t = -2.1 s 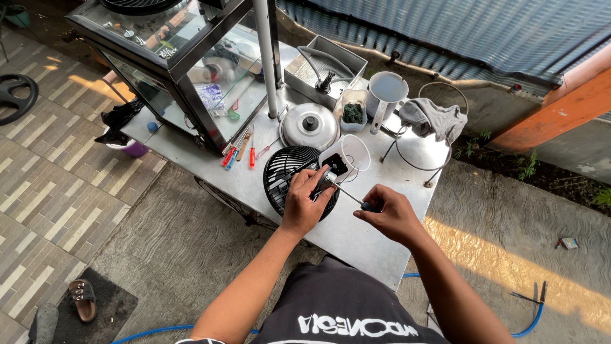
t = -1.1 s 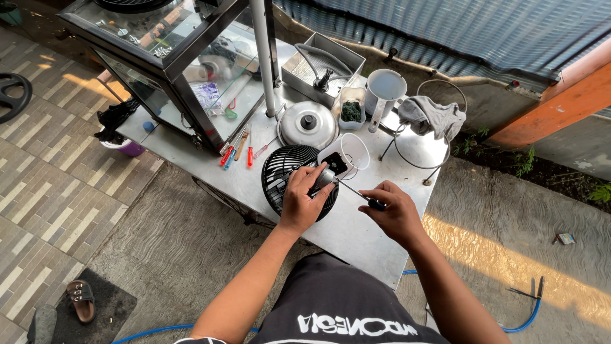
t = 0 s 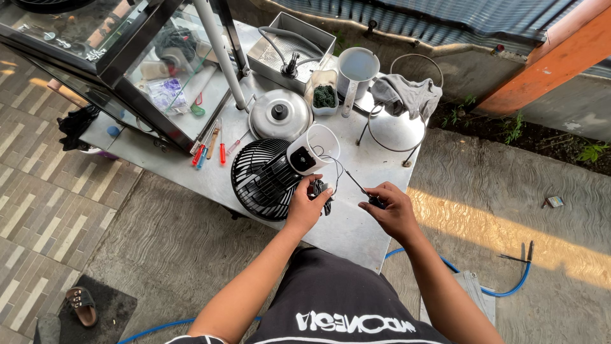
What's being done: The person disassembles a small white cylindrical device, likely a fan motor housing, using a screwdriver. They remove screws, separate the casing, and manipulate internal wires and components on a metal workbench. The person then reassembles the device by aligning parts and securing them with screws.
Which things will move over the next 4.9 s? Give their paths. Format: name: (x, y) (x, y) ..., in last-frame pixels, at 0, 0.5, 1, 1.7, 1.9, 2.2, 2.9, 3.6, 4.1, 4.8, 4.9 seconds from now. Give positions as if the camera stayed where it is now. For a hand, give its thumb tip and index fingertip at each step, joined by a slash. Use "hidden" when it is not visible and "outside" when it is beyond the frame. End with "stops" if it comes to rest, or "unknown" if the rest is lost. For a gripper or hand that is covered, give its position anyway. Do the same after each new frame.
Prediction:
dark-handled screwdriver: (369, 196) (384, 194) (391, 189) (385, 193) (382, 198) (377, 199) (363, 191) (360, 195) stops
black round plastic mounting plate: (320, 194) (337, 196) (333, 184) (340, 197) (338, 201) stops
small round silver motor: (322, 185) (341, 185) (342, 167) stops
tiny screw: hidden hidden hidden hidden (362, 188) (354, 200) (344, 224) (258, 236) (149, 246) (111, 97) (101, 75)
left hand: (330, 192)/(322, 180) (330, 186)/(328, 181) (328, 189)/(320, 177) (353, 196)/(342, 186) (364, 195)/(359, 188) (351, 200)/(352, 201) (345, 226)/(339, 229) (259, 238)/(253, 240) (138, 253)/(133, 253) (49, 128)/(50, 124) (36, 105)/(36, 92)
right hand: (360, 205)/(363, 191) (378, 201)/(379, 188) (390, 199)/(388, 188) (389, 205)/(384, 191) (387, 210)/(382, 197) (383, 213)/(379, 199) (367, 185)/(368, 176) (263, 236)/(263, 235) (162, 242)/(165, 241) (117, 100)/(115, 97) (106, 79)/(103, 75)

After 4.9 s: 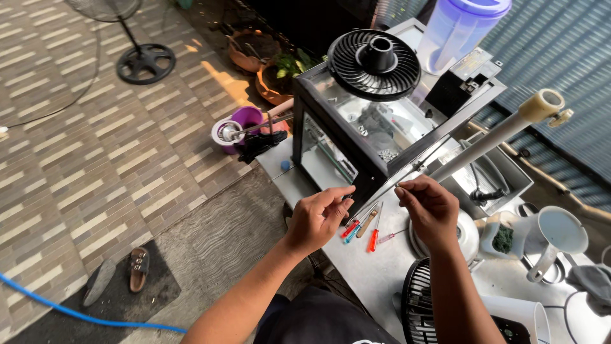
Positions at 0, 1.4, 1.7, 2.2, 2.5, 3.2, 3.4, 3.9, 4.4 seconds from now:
left hand: (349, 202)/(352, 189) (414, 298)/(430, 298) outside outside outside outside outside outside outside
right hand: (400, 192)/(402, 188) outside/(448, 336) outside outside outside outside outside outside outside

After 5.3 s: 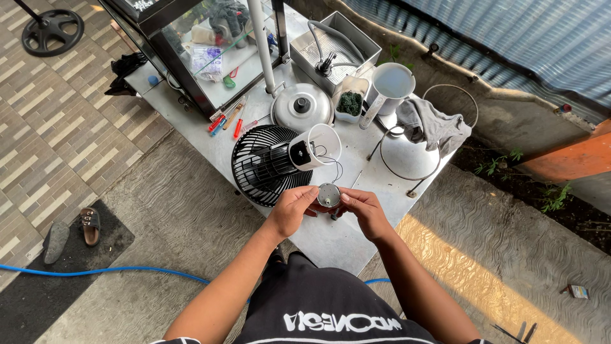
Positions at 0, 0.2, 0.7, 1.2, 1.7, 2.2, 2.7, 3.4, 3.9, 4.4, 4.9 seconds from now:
dark-handled screwdriver: (338, 211) (338, 211) (338, 211) (338, 211) (338, 211) (350, 204) (343, 215) stops
black round plastic mounting plate: (315, 216) (315, 216) (315, 216) (319, 204) (329, 199) (322, 193) (312, 194) (183, 202) (99, 184) (19, 46) outside
small round silver motor: (328, 196) (329, 195) (313, 196) (333, 166) stops
left hand: (315, 188)/(329, 195) (315, 188)/(330, 195) (305, 190)/(310, 192) (301, 192)/(303, 187) (319, 208)/(317, 200) (314, 200)/(312, 205) (296, 203)/(299, 205) (169, 206)/(179, 204) (80, 174)/(98, 171) (6, 67)/(19, 34) outside
right hand: (344, 196)/(330, 190) (343, 195)/(330, 190) (342, 200)/(339, 190) (331, 209)/(330, 203) (347, 204)/(342, 206) (343, 214)/(359, 200) (344, 200)/(342, 188) (189, 214)/(176, 179) (104, 186)/(89, 164) (51, 60)/(26, 34) outside

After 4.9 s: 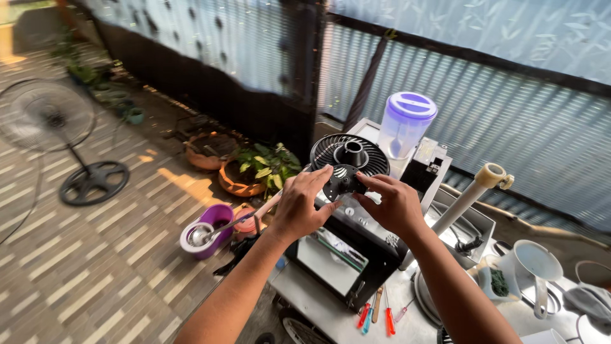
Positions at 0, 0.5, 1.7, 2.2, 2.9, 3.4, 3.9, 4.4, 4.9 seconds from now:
black round plastic mounting plate: (344, 183) (359, 143) (384, 164) hidden hidden hidden hidden hidden hidden
left hand: (338, 203)/(330, 166) (355, 162)/(355, 133) (442, 284)/(436, 278) outside outside outside outside outside outside
right hand: (355, 196)/(357, 175) (372, 166)/(379, 150) (508, 321)/(512, 311) outside outside outside outside outside outside

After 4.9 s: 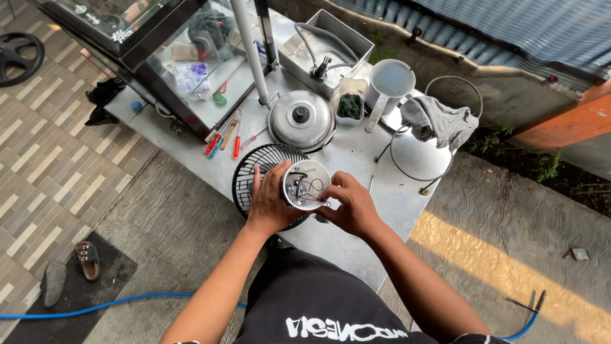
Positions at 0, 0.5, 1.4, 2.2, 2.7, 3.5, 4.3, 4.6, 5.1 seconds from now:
white cylindrical housing of black fan: (306, 185) (310, 181) (313, 179) (317, 182) (313, 185) (314, 184) (315, 184) (322, 183) (331, 187)
black control panel with circuit board and wires: hidden hidden (289, 179) (289, 182) (286, 181) (290, 177) (294, 175) (302, 176) (317, 181)
left hand: (315, 208)/(286, 162) (318, 210)/(295, 163) (312, 208)/(295, 166) (297, 193)/(294, 165) (292, 195)/(292, 167) (281, 177)/(291, 164) (284, 173)/(290, 162) (296, 180)/(300, 168) (310, 194)/(314, 174)
right hand: (319, 210)/(324, 198) (314, 209)/(324, 198) (319, 188)/(311, 175) (328, 189)/(319, 163) (328, 194)/(313, 169) (324, 193)/(315, 169) (326, 191)/(315, 168) (340, 191)/(320, 166) (341, 190)/(328, 171)

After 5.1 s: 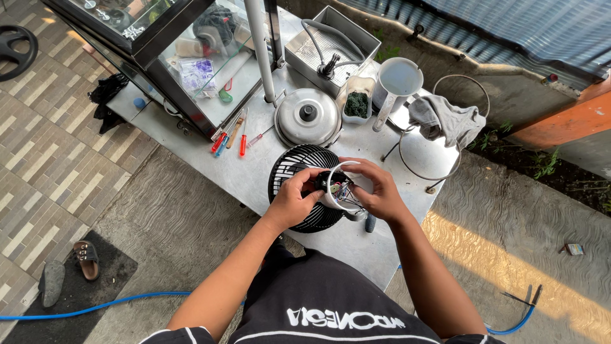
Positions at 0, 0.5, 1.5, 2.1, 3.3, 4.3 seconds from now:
dark-handled screwdriver: (370, 222) (370, 222) (370, 222) (370, 222) (370, 222) (402, 178)
white cylindrical housing of black fan: (346, 187) (341, 186) (367, 189) (373, 194) stops
black control panel with circuit board and wires: (329, 181) (341, 180) (398, 177) (393, 170) (376, 168) (343, 149)
left hand: (323, 194)/(327, 174) (322, 175)/(326, 172) (368, 190)/(350, 177) (383, 165)/(386, 162) (373, 156)/(377, 156) (334, 141)/(341, 140)
right hand: (355, 190)/(342, 170) (358, 185)/(355, 175) (406, 183)/(406, 178) (408, 189)/(415, 189) (422, 179)/(417, 171) (406, 180)/(396, 175)

